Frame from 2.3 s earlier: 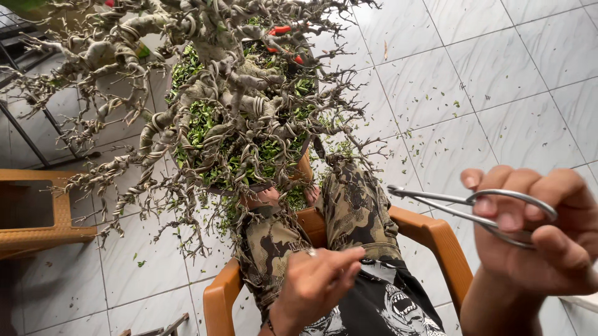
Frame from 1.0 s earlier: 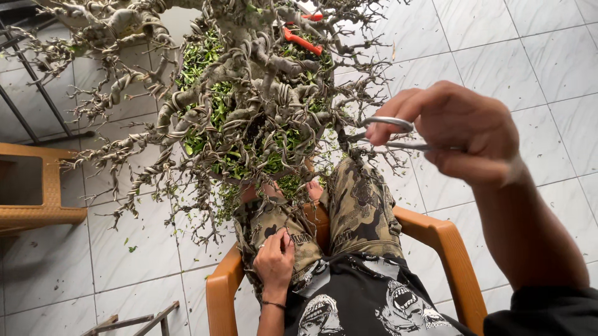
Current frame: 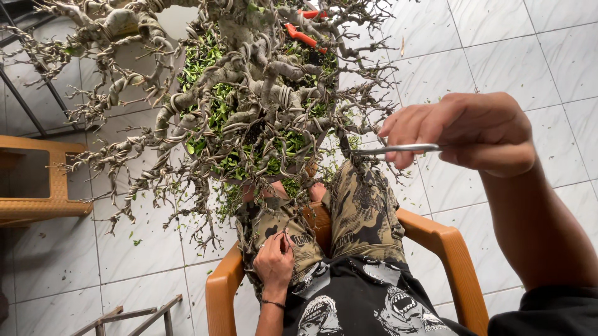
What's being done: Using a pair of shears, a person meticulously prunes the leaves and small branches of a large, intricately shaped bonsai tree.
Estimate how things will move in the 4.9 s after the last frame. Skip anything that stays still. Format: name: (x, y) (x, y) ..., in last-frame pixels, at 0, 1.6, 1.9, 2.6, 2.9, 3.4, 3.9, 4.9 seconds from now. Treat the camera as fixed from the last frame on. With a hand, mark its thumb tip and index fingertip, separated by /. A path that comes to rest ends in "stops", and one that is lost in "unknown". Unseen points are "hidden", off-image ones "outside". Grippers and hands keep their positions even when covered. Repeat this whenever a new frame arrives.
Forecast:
steel bonsai shears: (400, 149) (503, 166) (550, 243) (595, 279) outside outside outside (565, 329)
left hand: (288, 235)/(284, 233) (293, 238)/(293, 234) (359, 277)/(375, 256) (350, 182)/(357, 156) (351, 181)/(352, 160) (358, 177)/(375, 148) (340, 166)/(349, 143) (426, 275)/(422, 262)
right hand: (450, 158)/(425, 152) outside/(593, 207) outside outside outside outside outside outside

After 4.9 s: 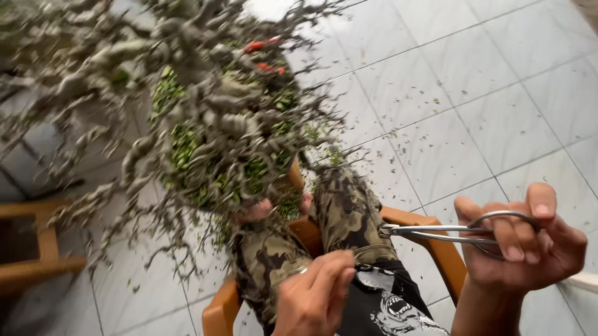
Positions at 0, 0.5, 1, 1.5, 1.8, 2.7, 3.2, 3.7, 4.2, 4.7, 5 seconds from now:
steel bonsai shears: (460, 233) (336, 293) (346, 231) (253, 232) (241, 235) (233, 242) (231, 242) (212, 253) (255, 248) (312, 323) (313, 312)
left hand: (350, 274)/(343, 264) (327, 290)/(324, 277) (284, 314)/(280, 304) (273, 318)/(268, 315) (272, 318)/(270, 318) (272, 318)/(268, 318) (270, 315)/(268, 322) (272, 316)/(270, 319) (272, 314)/(271, 317) outside/(327, 299) (318, 291)/(331, 275)
right hand: (551, 223)/(538, 223) (396, 292)/(375, 283) (409, 254)/(398, 230) (289, 267)/(307, 223) (271, 274)/(291, 241) (259, 294)/(285, 252) (260, 296)/(283, 251) (265, 279)/(273, 256) (296, 306)/(317, 263) (374, 328)/(376, 317) outside/(367, 313)

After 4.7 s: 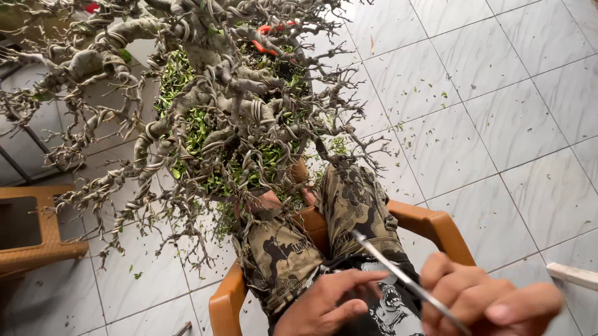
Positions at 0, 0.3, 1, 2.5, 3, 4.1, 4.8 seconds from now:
steel bonsai shears: (411, 285) (412, 276) (465, 207) (329, 232) (322, 222) (348, 227) (365, 204)
left hand: (363, 299)/(382, 273) (384, 261)/(402, 255) (366, 290)/(377, 275) (262, 269)/(272, 270) (262, 251)/(263, 231) (277, 249)/(279, 232) (282, 243)/(285, 231)
right hand: (492, 326)/(496, 318) outside/(476, 308) (513, 229)/(583, 230) (319, 254)/(316, 236) (312, 237)/(306, 219) (339, 241)/(336, 220) (359, 220)/(367, 181)

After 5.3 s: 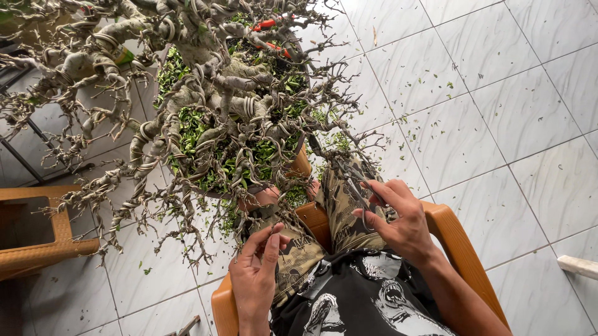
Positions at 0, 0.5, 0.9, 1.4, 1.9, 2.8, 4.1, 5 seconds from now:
steel bonsai shears: (361, 193) (363, 206) (364, 193) (367, 190) (360, 194) (350, 160) (386, 211) (367, 135)
right hand: (357, 215)/(364, 181) (358, 230)/(362, 182) (361, 213)/(366, 174) (367, 210)/(371, 176) (356, 212)/(362, 177) (344, 167)/(338, 155) (393, 238)/(388, 204) (408, 138)/(433, 162)

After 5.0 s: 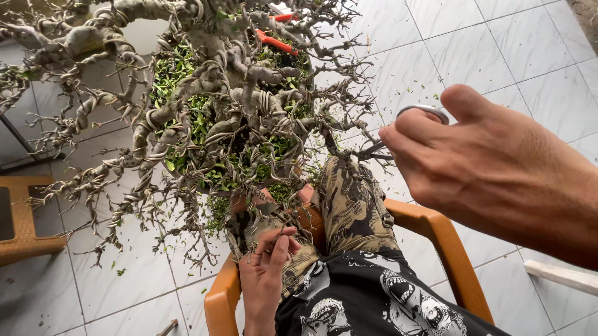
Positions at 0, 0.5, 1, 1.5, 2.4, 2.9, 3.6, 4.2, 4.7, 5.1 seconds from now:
steel bonsai shears: (392, 135) (392, 138) (416, 121) (495, 161) (435, 195) (419, 222) (395, 186) (387, 182) (380, 183) (384, 174)
left hand: (285, 241)/(295, 233) (285, 243)/(294, 233) (285, 242)/(295, 232) (282, 246)/(303, 229) (341, 171)/(340, 167) (323, 209)/(326, 226) (282, 256)/(290, 255) (275, 251)/(283, 249) (269, 248)/(277, 242) (268, 247)/(278, 245)
right hand: (436, 140)/(458, 166) (439, 136)/(458, 163) (428, 106)/(435, 114) (497, 193)/(529, 129) (436, 216)/(448, 188) (423, 241)/(408, 213) (394, 188)/(375, 199) (394, 185)/(364, 194) (381, 182)/(359, 193) (391, 181)/(357, 187)

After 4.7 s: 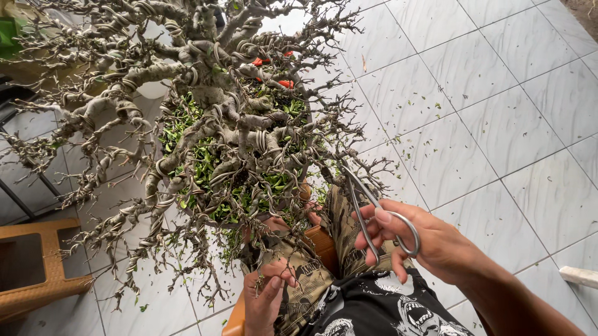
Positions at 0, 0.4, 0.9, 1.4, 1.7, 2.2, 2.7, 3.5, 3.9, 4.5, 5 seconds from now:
steel bonsai shears: (377, 210) (378, 201) (378, 210) (373, 209) (365, 242) (384, 225) (371, 212) (367, 212) (364, 240) (375, 170) (358, 166)
left hand: (278, 279)/(286, 272) (277, 279)/(287, 276) (276, 277)/(287, 273) (275, 277)/(287, 273) (276, 277)/(286, 271) (275, 280)/(286, 271) (275, 282)/(289, 271) (274, 284)/(290, 271) (273, 287)/(288, 274) (274, 291)/(289, 277) (276, 291)/(290, 276)
right hand: (376, 210)/(358, 220) (385, 208)/(356, 214) (382, 213)/(354, 224) (379, 215)/(357, 221) (365, 254)/(360, 255) (380, 229)/(364, 240) (367, 216)/(365, 236) (365, 214)/(357, 230) (376, 265)/(368, 224) (409, 172)/(414, 171) (405, 169)/(407, 175)

